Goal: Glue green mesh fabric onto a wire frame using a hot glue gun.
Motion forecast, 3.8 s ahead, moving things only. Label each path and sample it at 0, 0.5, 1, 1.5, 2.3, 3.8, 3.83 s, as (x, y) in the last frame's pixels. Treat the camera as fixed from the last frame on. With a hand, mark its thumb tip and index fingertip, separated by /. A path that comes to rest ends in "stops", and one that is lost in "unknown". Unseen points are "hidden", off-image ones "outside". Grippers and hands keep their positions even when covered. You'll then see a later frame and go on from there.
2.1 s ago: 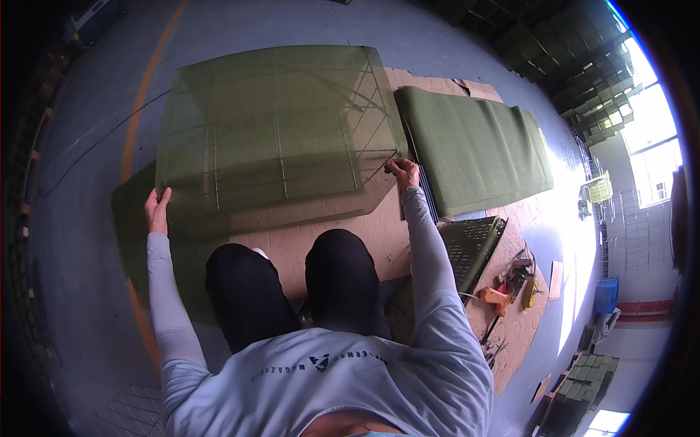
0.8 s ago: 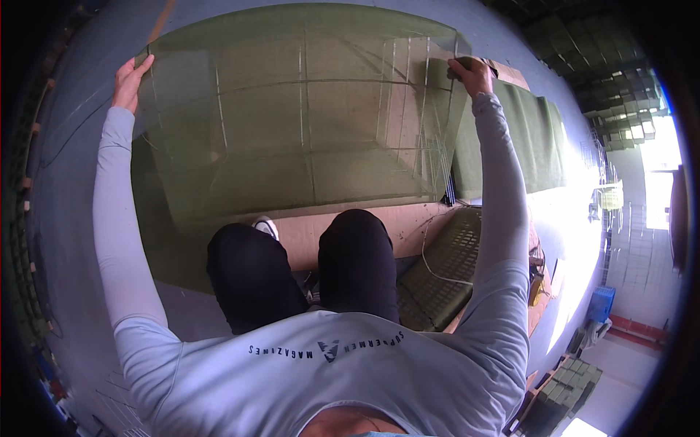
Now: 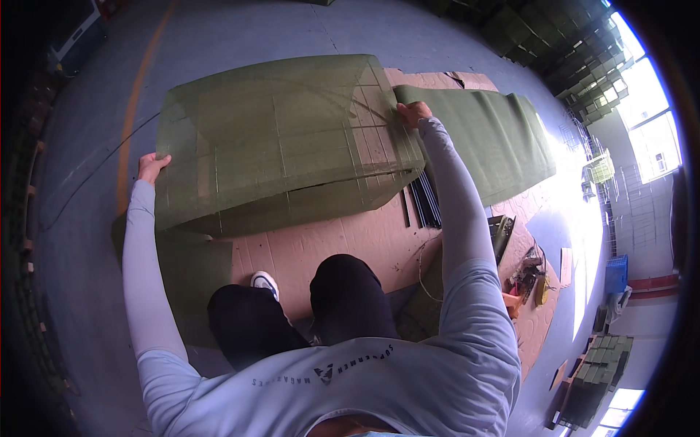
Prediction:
green mesh sheet: (282, 133) (280, 140) (277, 159) (288, 152) (278, 158) (266, 148) (268, 148)
left hand: (166, 158)/(165, 156) (154, 181)/(152, 181) (146, 206)/(151, 204) (167, 224)/(166, 220) (170, 251)/(169, 246) (181, 209)/(171, 200) (183, 209)/(174, 199)
right hand: (393, 109)/(403, 109) (409, 137)/(415, 139) (418, 166)/(414, 169) (418, 188)/(418, 190) (415, 208)/(417, 211) (373, 158)/(372, 154) (374, 157)/(373, 152)

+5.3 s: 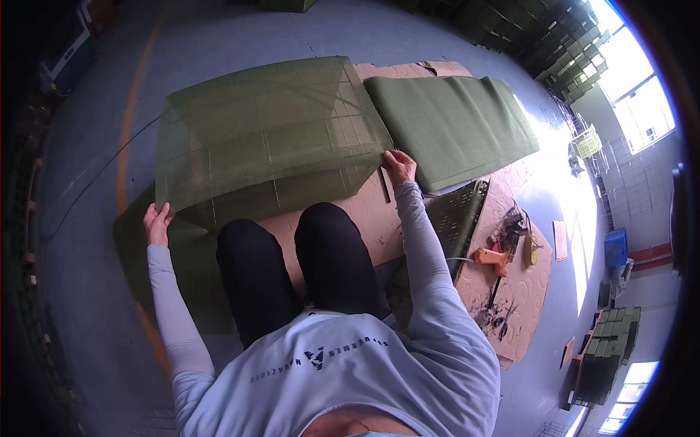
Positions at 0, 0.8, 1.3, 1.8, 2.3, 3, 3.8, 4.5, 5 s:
green mesh sheet: (268, 133) (266, 131) (264, 131) (246, 136) (241, 138) (246, 143) (266, 126) (263, 129) (262, 130)

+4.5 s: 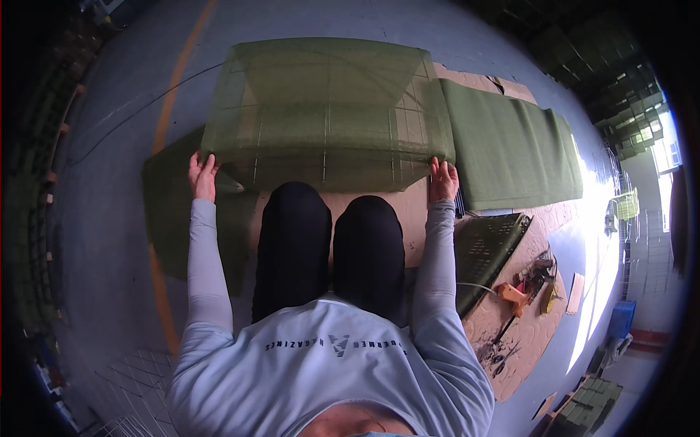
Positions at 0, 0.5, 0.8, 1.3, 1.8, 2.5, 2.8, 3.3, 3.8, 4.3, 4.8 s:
left hand: (211, 156)/(204, 148) (215, 156)/(208, 148) (209, 158)/(205, 151) (210, 157)/(206, 150) (210, 157)/(204, 150) (311, 151)/(322, 156) (335, 146)/(343, 155) (332, 159)/(337, 168) stops
right hand: (445, 162)/(445, 162) (447, 163)/(447, 163) (439, 157)/(441, 161) (446, 156)/(454, 155) (440, 153)/(441, 154) (441, 155)/(439, 155) (440, 154)/(440, 155) (441, 157)/(443, 157) (438, 158)/(443, 155) (446, 159)/(451, 164) (427, 161)/(424, 164)

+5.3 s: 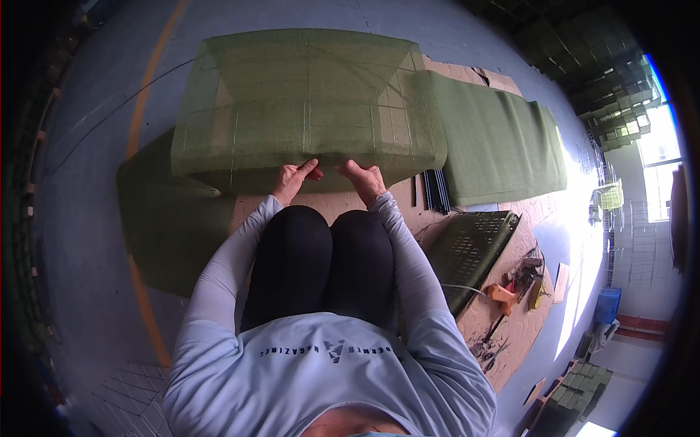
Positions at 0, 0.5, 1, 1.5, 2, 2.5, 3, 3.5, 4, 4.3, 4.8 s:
green mesh sheet: (306, 104) (305, 101) (303, 100) (303, 102) (301, 101) (310, 103) (331, 104) (328, 103) (337, 106) (342, 108) (371, 102)
orange hot glue gun: (510, 294) (510, 294) (510, 294) (510, 294) (510, 294) (510, 294) (510, 294) (510, 294) (510, 294) (514, 296) (534, 339)
left hand: (315, 162)/(318, 172) (315, 162)/(319, 171) (292, 154)/(298, 166) (290, 160)/(296, 167) (291, 161)/(297, 172) (291, 177)/(293, 197) (318, 184)/(337, 134) (298, 154)/(331, 137) unknown
right hand: (351, 162)/(344, 162) (341, 157)/(340, 152) (345, 151)/(344, 151) (339, 157)/(338, 158) (318, 160)/(319, 158) (311, 158)/(313, 155) (314, 164)/(312, 161) (389, 158)/(379, 167) (495, 282)/(491, 283) (501, 269)/(491, 286) (513, 302)/(517, 303)

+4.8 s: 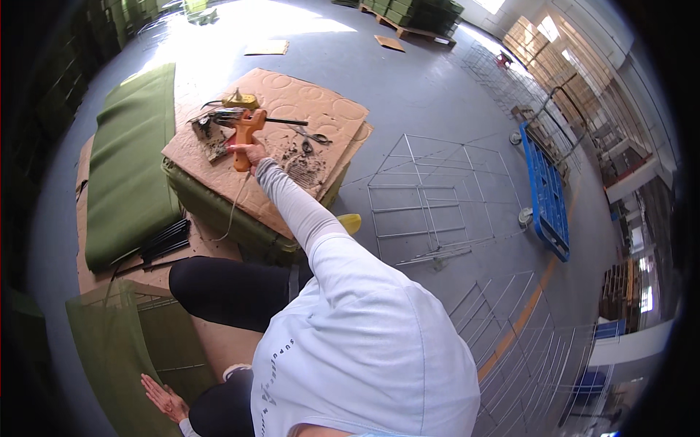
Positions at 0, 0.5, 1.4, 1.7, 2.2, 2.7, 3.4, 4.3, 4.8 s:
green mesh sheet: (115, 355) (122, 368) (133, 387) (134, 389) (123, 368) (129, 377) (137, 400) (140, 405) (140, 407)
orange hot glue gun: (245, 126) (139, 154) (179, 340) (196, 350) (186, 362) (188, 358) (186, 376) stops
right hand: (231, 147)/(236, 136) (134, 178)/(126, 170) (200, 353)/(188, 348) (208, 353)/(205, 352) (197, 379)/(194, 375) (200, 365)/(201, 366) (199, 378)/(200, 377) (196, 373)/(198, 374) (196, 373)/(197, 374)

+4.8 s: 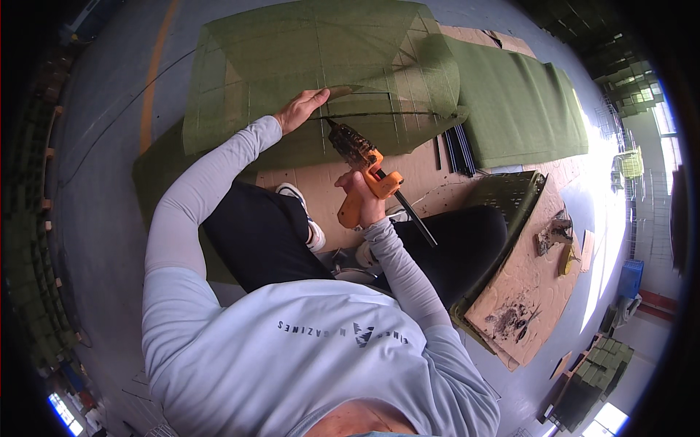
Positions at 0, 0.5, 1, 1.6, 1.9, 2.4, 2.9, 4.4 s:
orange hot glue gun: (367, 167) (373, 167) (369, 167) (381, 168) (387, 169) (392, 170) (397, 170) (416, 173)
right hand: (355, 174)/(351, 172) (361, 174)/(357, 170) (359, 174)/(352, 173) (371, 174)/(368, 169) (378, 173)/(374, 168) (384, 174)/(380, 169) (392, 173)/(388, 170) (407, 174)/(401, 172)

